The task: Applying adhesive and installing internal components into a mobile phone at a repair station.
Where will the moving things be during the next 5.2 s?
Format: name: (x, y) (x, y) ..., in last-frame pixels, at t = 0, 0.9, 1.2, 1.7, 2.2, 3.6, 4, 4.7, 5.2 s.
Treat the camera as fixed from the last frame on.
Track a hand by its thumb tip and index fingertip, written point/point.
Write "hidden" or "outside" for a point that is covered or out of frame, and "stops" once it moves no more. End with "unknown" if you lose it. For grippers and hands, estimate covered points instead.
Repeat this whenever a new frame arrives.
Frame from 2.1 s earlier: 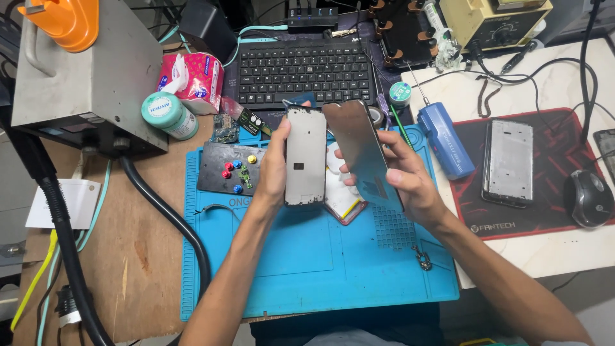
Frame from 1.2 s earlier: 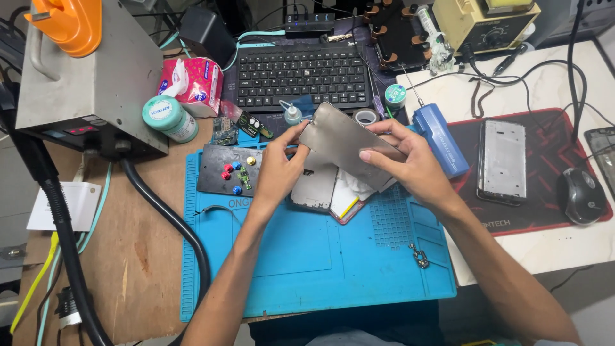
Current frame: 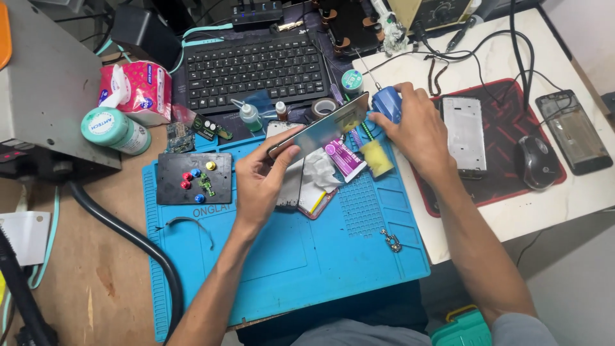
phone display panel with metallic back: (320, 129) (234, 96) (233, 94) (236, 94) (235, 84) (232, 82) (234, 83) (239, 85) (240, 84)
blue rotary glue remover tool: (390, 111) (321, 162) (319, 162) (318, 165) (319, 164) (323, 165) (328, 155) (334, 147) (335, 147)
left hand: (297, 145)/(302, 126) (230, 129)/(224, 108) (229, 129)/(223, 106) (232, 129)/(227, 108) (232, 130)/(227, 109) (232, 131)/(231, 110) (235, 131)/(234, 111) (239, 132)/(240, 114) (237, 133)/(241, 115)
right hand: (374, 116)/(396, 90) (313, 180)/(313, 141) (312, 179)/(314, 142) (309, 184)/(308, 145) (312, 181)/(310, 143) (315, 181)/(312, 143) (319, 174)/(322, 134) (323, 163)/(330, 125) (324, 165)/(330, 126)

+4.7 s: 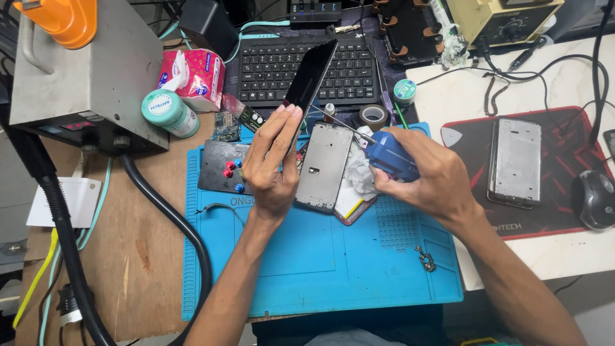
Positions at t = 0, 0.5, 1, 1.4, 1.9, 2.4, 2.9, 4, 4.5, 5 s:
phone display panel with metallic back: (307, 85) (308, 84) (304, 83) (305, 83) (304, 83) (315, 88) (319, 89) (365, 143) (351, 158) (305, 179)
blue rotary glue remover tool: (393, 158) (393, 158) (390, 160) (389, 162) (388, 164) (409, 145) (415, 139) (395, 173) (385, 195) (417, 149)
left hand: (297, 130)/(303, 113) (296, 131)/(304, 115) (295, 130)/(301, 113) (295, 130)/(300, 113) (295, 130)/(300, 114) (301, 134)/(309, 119) (303, 136)/(313, 121) (357, 160)/(359, 137) (361, 170)/(363, 163) (318, 148)/(317, 143)
right hand: (371, 172)/(384, 134) (372, 173)/(384, 135) (369, 175)/(381, 140) (369, 178)/(380, 140) (367, 179)/(377, 141) (385, 159)/(402, 124) (390, 148)/(411, 117) (378, 193)/(375, 148) (365, 215)/(368, 174) (395, 164)/(404, 122)

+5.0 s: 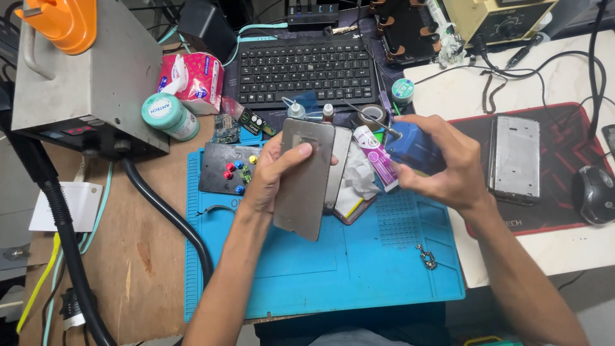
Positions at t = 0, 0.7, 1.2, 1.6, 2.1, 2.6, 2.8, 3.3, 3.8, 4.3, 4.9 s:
phone display panel with metallic back: (304, 179) (286, 183) (297, 167) (295, 166) (296, 172) (297, 186) (298, 187) (300, 188) (299, 185) (298, 185) (292, 182)
blue rotary glue remover tool: (415, 148) (412, 160) (416, 154) (415, 153) (415, 152) (408, 159) (407, 160) (407, 161) (409, 159) (410, 160) (415, 160)
left hand: (316, 148)/(315, 143) (302, 153)/(299, 149) (303, 145)/(306, 127) (302, 145)/(304, 127) (303, 141)/(306, 137) (315, 159)/(318, 160) (317, 159)/(336, 147) (320, 162)/(297, 173) (316, 157)/(313, 168) (314, 154)/(285, 167) (307, 148)/(325, 138)
right hand: (393, 163)/(402, 121) (387, 180)/(388, 139) (398, 167)/(399, 131) (396, 168)/(399, 130) (399, 164)/(399, 130) (393, 177)/(388, 140) (393, 177)/(387, 142) (390, 179)/(388, 142) (396, 174)/(391, 139) (395, 177)/(391, 141) (401, 175)/(398, 140)

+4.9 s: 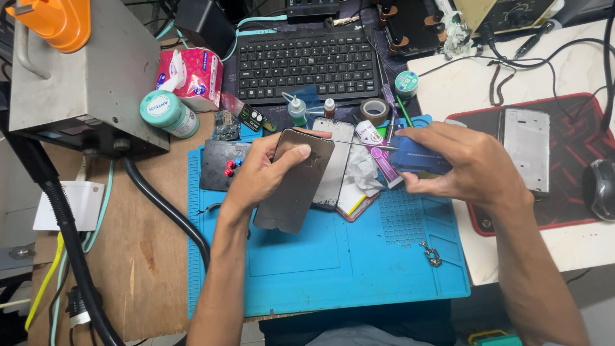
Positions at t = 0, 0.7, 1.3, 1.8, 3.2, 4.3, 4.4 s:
phone display panel with metallic back: (293, 181) (285, 174) (285, 185) (285, 185) (299, 140) stops
blue rotary glue remover tool: (420, 157) (421, 147) (414, 155) (414, 156) (396, 160) (389, 164) (390, 164)
left hand: (308, 146)/(327, 135) (288, 130)/(307, 116) (300, 144)/(305, 145) (299, 143)/(299, 148) (299, 131)/(310, 108) (280, 125)/(282, 94) (275, 123)/(275, 92)
right hand: (406, 172)/(402, 136) (402, 163)/(406, 125) (396, 167)/(395, 132) (398, 169)/(395, 134) (376, 179)/(386, 134) (369, 177)/(376, 143) (370, 177)/(376, 143)

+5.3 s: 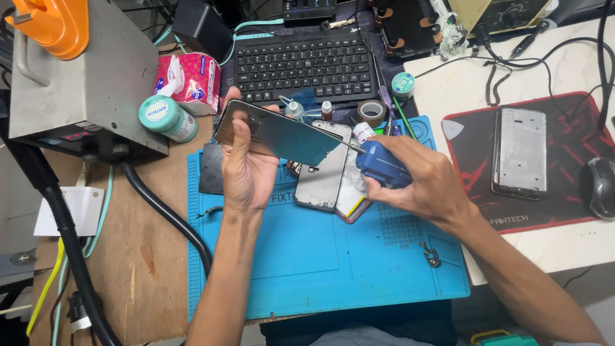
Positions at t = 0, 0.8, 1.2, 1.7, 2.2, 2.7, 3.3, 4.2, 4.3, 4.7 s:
phone display panel with metallic back: (278, 134) (288, 132) (293, 132) (268, 118) (255, 114) (265, 117) (246, 122) (238, 128) stops
blue rotary glue remover tool: (384, 165) (380, 167) (378, 168) (388, 161) (389, 159) (389, 158) (391, 159) (363, 185) stops
left hand: (234, 122)/(230, 90) (250, 127)/(248, 96) (262, 132)/(262, 103) (245, 116)/(246, 105) (244, 99)/(255, 88) (266, 118)/(265, 91) (276, 125)/(265, 102) (280, 131)/(259, 96) stops
right hand: (363, 179)/(368, 142) (360, 179)/(368, 144) (359, 180)/(367, 146) (367, 170)/(378, 135) (367, 169)/(379, 133) (369, 169)/(383, 135) (371, 171)/(382, 137) (346, 196)/(347, 173) stops

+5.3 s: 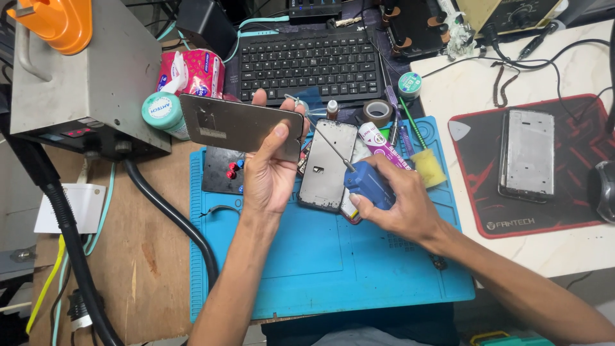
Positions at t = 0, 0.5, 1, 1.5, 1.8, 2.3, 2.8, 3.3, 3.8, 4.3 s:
phone display panel with metallic back: (241, 128) (269, 123) (282, 130) (283, 131) (279, 127) (274, 125) (268, 128) (263, 130) (256, 132) (244, 133)
blue rotary glue remover tool: (370, 185) (396, 169) (402, 172) (403, 175) (398, 177) (388, 179) (385, 177) (382, 181) stops
left hand: (284, 128)/(263, 93) (285, 133)/(302, 127) (293, 152)/(318, 143) (294, 151)/(319, 141) (297, 148)/(319, 133) (281, 127)/(305, 116) (267, 121)/(301, 113) (265, 122)/(292, 98) (261, 121)/(279, 97) (263, 119)/(294, 118)
right hand: (353, 198)/(355, 171) (380, 184)/(379, 147) (393, 187)/(384, 153) (392, 188)/(381, 155) (387, 192)/(380, 157) (377, 191)/(373, 157) (368, 195)/(368, 158) (364, 198)/(364, 161) (363, 196)/(362, 161) (361, 193)/(365, 159)

